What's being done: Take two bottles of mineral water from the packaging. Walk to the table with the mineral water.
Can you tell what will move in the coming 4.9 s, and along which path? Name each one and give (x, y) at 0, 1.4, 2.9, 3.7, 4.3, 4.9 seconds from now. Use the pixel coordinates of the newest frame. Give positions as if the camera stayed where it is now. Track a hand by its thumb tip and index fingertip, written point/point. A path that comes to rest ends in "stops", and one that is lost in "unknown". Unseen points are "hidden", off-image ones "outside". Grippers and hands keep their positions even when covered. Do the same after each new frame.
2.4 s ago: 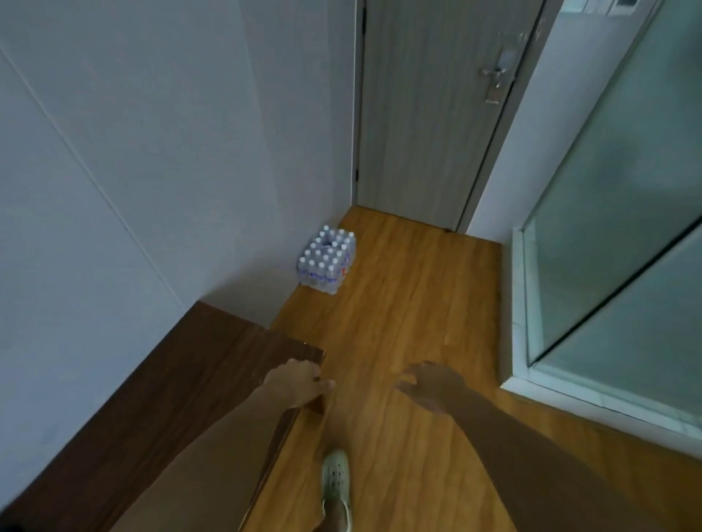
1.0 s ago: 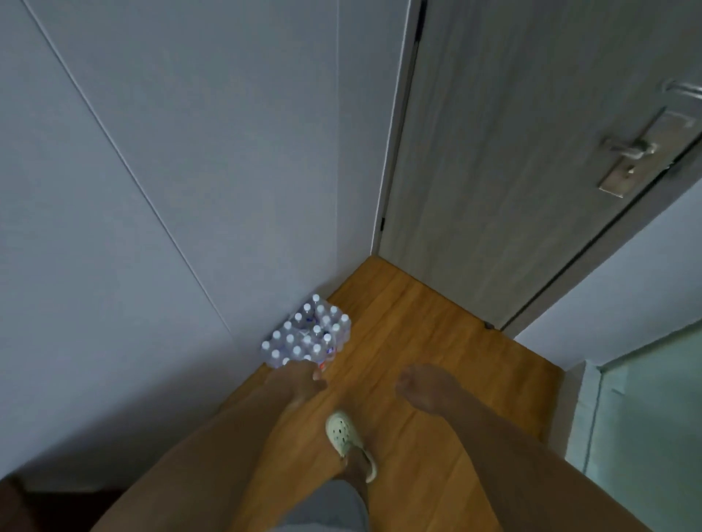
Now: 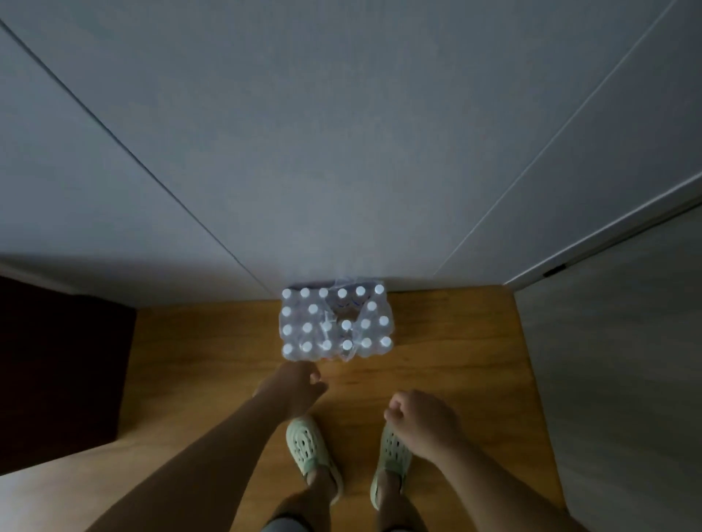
left hand: (328, 381)/(321, 377) (343, 284)/(333, 278) unknown
right hand: (385, 404)/(388, 408) (360, 283)/(366, 277) unknown

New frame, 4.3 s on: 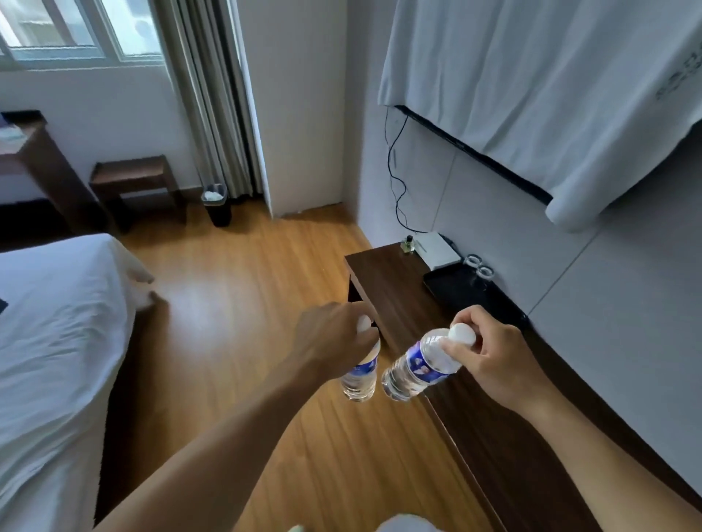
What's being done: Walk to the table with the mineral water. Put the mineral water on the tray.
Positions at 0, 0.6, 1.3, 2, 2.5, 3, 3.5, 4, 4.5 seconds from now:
water bottle with blue label: (360, 369) (396, 276) (437, 262) (439, 275) (432, 297) (466, 283) (493, 286) stops
water bottle with blue label: (426, 364) (444, 297) (454, 277) (458, 286) (449, 308) (483, 296) (507, 300) stops
left hand: (371, 324)/(368, 321) (410, 251)/(402, 251) (443, 256)/(447, 258) (439, 276)/(448, 276) (427, 308)/(437, 294) (460, 295)/(464, 286) (483, 300)/(487, 290) (478, 304)/(490, 290) (478, 304)/(491, 292)
right hand: (441, 342)/(452, 333) (455, 285)/(465, 283) (457, 280)/(465, 277) (449, 292)/(463, 287) (431, 307)/(449, 308) (459, 294)/(477, 294) (482, 303)/(499, 300) (483, 305)/(504, 298) (483, 301)/(506, 298)

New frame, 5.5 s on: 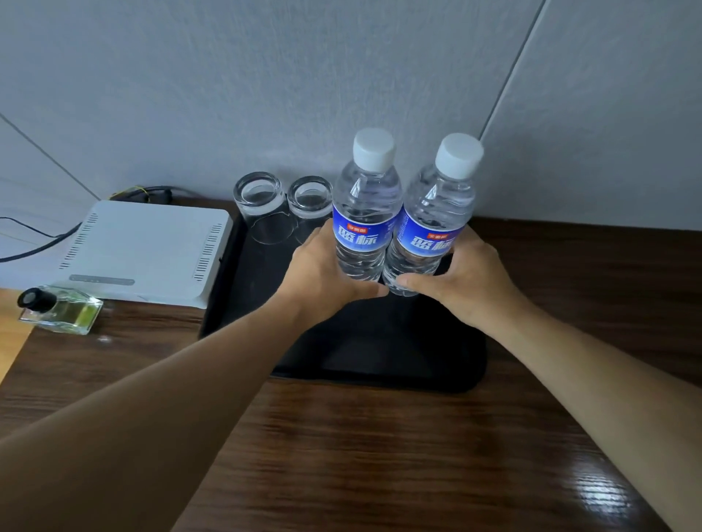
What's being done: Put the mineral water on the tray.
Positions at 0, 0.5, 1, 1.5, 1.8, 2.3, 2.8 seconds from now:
water bottle with blue label: (365, 213) (366, 214) (398, 242) (402, 289) (397, 303) (393, 309) (391, 310)
water bottle with blue label: (433, 217) (434, 218) (474, 249) (488, 301) (483, 314) (480, 321) (474, 316)
left hand: (391, 292)/(365, 235) (375, 291)/(363, 245) (400, 318)/(392, 269) (405, 372)/(403, 319) (403, 385)/(396, 327) (404, 387)/(396, 328) (383, 394)/(392, 334)
right hand: (396, 283)/(414, 226) (403, 291)/(410, 247) (436, 322)/(441, 276) (448, 374)/(451, 323) (447, 387)/(450, 335) (447, 396)/(451, 330) (453, 393)/(456, 324)

